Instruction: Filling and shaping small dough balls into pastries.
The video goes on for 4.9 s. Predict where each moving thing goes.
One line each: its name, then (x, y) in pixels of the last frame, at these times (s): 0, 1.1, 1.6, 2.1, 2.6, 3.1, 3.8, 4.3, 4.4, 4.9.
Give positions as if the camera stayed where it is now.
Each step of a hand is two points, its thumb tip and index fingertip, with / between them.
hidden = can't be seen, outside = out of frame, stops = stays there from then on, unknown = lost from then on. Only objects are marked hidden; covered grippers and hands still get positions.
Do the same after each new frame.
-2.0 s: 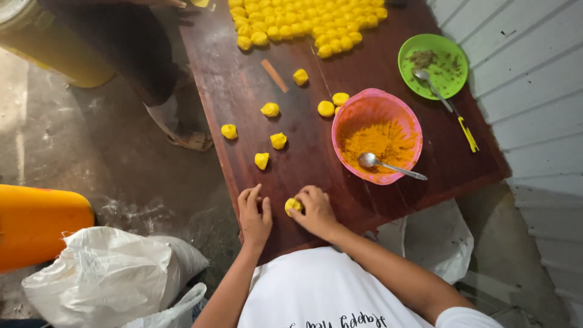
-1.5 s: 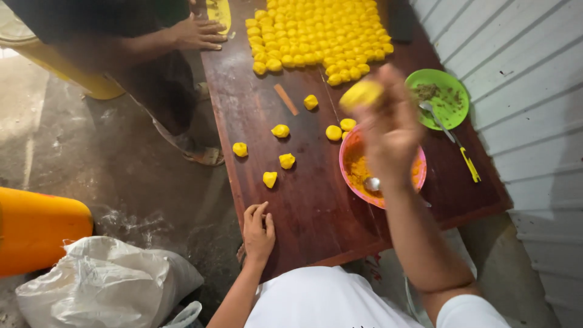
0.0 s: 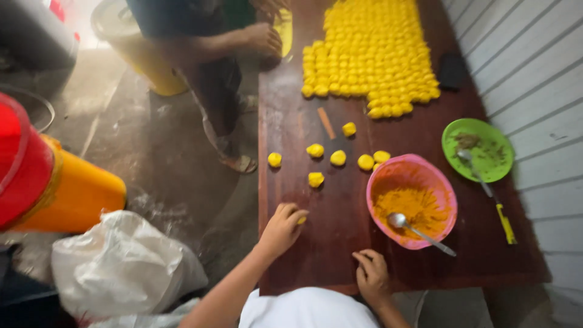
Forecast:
yellow dough ball: (300, 220) hidden hidden hidden hidden (285, 230) (363, 228) (366, 228) (367, 228) (331, 214)
metal spoon: (419, 233) (419, 233) (419, 233) (419, 233) (419, 233) (409, 229) (400, 198) (401, 204) (401, 208) (361, 219)
left hand: (298, 224)/(305, 212) (295, 229)/(299, 217) (322, 218)/(318, 193) (328, 213)/(327, 189) (323, 218)/(327, 193) (283, 227)/(279, 222) (364, 224)/(368, 200) (370, 223)/(372, 200) (367, 222)/(372, 202) (319, 200)/(329, 201)
right hand: (361, 266)/(355, 253) (358, 259)/(353, 246) (360, 248)/(360, 251) (356, 257)/(350, 246) (363, 249)/(357, 243) (423, 247)/(422, 237) (401, 209)/(405, 214) (402, 211)/(393, 208) (408, 213)/(396, 207) (383, 243)/(370, 225)

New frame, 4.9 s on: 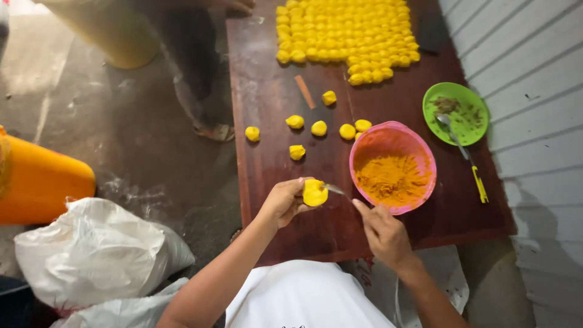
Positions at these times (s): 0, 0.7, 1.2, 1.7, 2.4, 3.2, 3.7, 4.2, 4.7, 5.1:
yellow dough ball: (314, 192) (316, 192) (334, 196) (313, 200) (297, 206) (293, 199) (349, 115) (334, 108) stops
yellow dough ball: (252, 133) (252, 133) (252, 133) (252, 133) (252, 133) (252, 133) (252, 133) (264, 127) (280, 208) (287, 208)
metal spoon: (346, 196) (393, 201) (406, 194) stops
left hand: (302, 178)/(312, 179) (309, 176)/(318, 175) (322, 215)/(329, 175) (315, 211)/(313, 203) (299, 215)/(295, 207) (291, 201)/(290, 196) (268, 202)/(268, 186) (271, 148)/(265, 122) (282, 210)/(282, 190) (316, 192)/(314, 164)
right hand: (367, 218)/(355, 200) (399, 217)/(396, 199) (333, 211)/(346, 184) (319, 210)/(318, 204) (300, 215)/(298, 206) (299, 203)/(301, 190) (344, 123)/(351, 107) (326, 215)/(323, 194) (341, 232)/(337, 220) (357, 236)/(353, 225)

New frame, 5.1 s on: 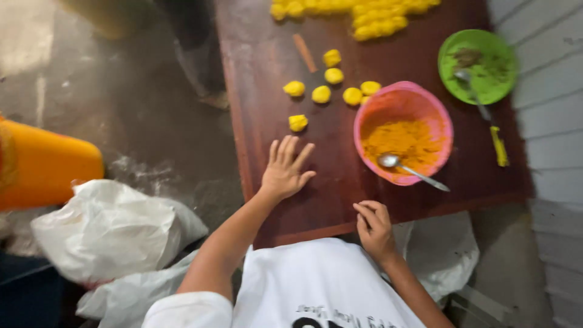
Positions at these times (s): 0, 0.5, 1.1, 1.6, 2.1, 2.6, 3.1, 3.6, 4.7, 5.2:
yellow dough ball: (286, 191) (296, 190) (307, 188) (349, 181) (315, 177) (298, 179) (303, 180) (317, 186) (301, 198) (294, 194)
metal spoon: (413, 172) (403, 178) (388, 152) (386, 165) (376, 163) (320, 191) (389, 168) (397, 169) stops
left hand: (315, 174)/(309, 144) (308, 171)/(306, 148) (310, 187)/(307, 176) (353, 177)/(354, 166) (310, 172)/(315, 162) (287, 171)/(298, 163) (298, 170)/(306, 161) (310, 207)/(309, 163) (303, 206)/(300, 200) (295, 214)/(287, 182)
right hand: (360, 214)/(355, 203) (413, 189)/(406, 177) (393, 164)/(386, 152) (397, 176)/(383, 165) (395, 180)/(385, 163) (349, 202)/(328, 191) (402, 194)/(402, 169) (320, 204)/(330, 169) (308, 206)/(306, 195) (302, 205)/(301, 187)

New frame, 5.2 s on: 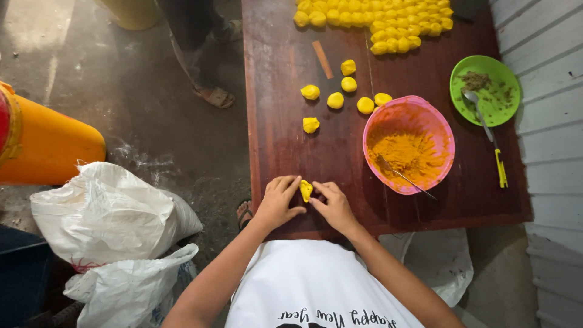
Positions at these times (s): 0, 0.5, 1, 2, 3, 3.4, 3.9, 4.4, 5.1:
yellow dough ball: (306, 190) (305, 192) (307, 190) (292, 165) (327, 62) stops
yellow dough ball: (311, 92) (311, 92) (311, 92) (311, 92) (314, 90) (292, 158) (289, 184) (288, 177) (287, 169)
metal spoon: (410, 182) (410, 182) (410, 182) (410, 182) (410, 182) (410, 182) (410, 182) (410, 182) (412, 166)
left hand: (304, 209)/(301, 177) (303, 202)/(300, 177) (305, 196)/(303, 190) (295, 171)/(293, 156) (310, 99)/(315, 87) (296, 177)/(294, 150) (298, 187)/(292, 162) (321, 167)/(317, 138) (291, 171)/(292, 154)
right hand: (311, 202)/(313, 184) (310, 202)/(313, 182) (307, 199)/(306, 188) (387, 191)/(387, 182) (379, 197)/(377, 187) (379, 195)/(376, 187) (378, 198)/(374, 190) (378, 202)/(373, 193) (432, 181)/(429, 170)

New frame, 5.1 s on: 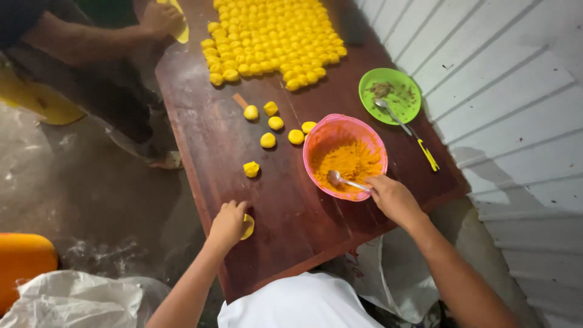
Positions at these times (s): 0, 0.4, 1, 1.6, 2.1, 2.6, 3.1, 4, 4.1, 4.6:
yellow dough ball: (245, 227) (252, 228) (315, 206) (309, 207) (282, 213) (281, 216) (277, 216) (293, 219) (293, 222) (273, 231)
metal spoon: (353, 185) (346, 179) (340, 186) (346, 192) (309, 208) (303, 221) (339, 203) (346, 196) stops
left hand: (251, 227)/(246, 210) (256, 223)/(251, 216) (319, 194)/(316, 191) (315, 197)/(309, 194) (270, 208)/(275, 198) (269, 211)/(277, 201) (268, 206)/(274, 200) (296, 237)/(288, 204) (295, 238)/(287, 210) (268, 232)/(273, 223)
right hand: (373, 193)/(367, 184) (357, 189)/(354, 182) (349, 196)/(345, 191) (357, 193)/(347, 189) (335, 220)/(319, 211) (329, 227)/(310, 220) (362, 217)/(348, 207) (305, 224)/(301, 205) (304, 225)/(299, 209) (283, 236)/(276, 214)

